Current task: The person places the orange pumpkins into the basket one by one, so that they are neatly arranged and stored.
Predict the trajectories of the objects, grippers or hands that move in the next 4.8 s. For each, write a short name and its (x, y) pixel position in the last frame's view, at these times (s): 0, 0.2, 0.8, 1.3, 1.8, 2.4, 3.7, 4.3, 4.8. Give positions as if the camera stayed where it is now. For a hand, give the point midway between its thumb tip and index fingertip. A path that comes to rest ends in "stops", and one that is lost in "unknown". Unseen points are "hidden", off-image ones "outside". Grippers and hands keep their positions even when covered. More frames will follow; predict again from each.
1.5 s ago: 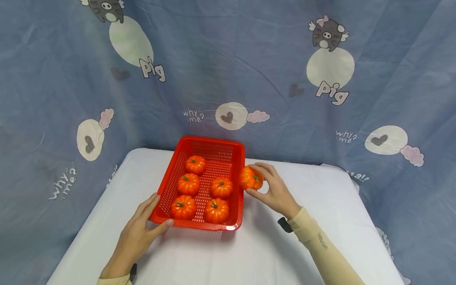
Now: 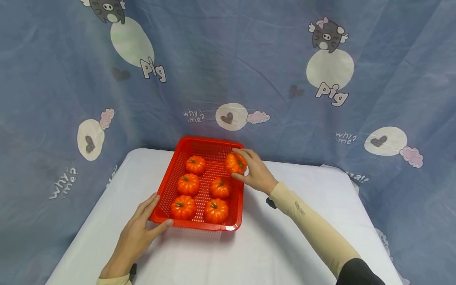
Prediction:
small orange pumpkin: (236, 163) (233, 161) (229, 160) (226, 161) (224, 162) (223, 166) stops
right hand: (225, 162) (221, 162) (217, 159) (215, 159) (213, 162) (212, 165) (210, 166) (209, 165) (216, 165)

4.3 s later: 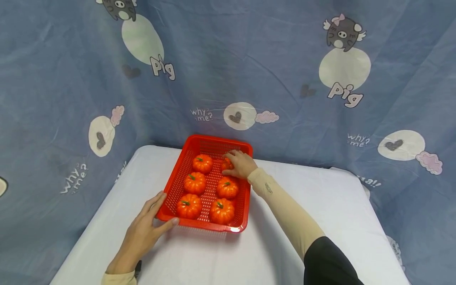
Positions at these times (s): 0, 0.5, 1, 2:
right hand: (216, 165) (223, 164) (249, 172) (307, 194)

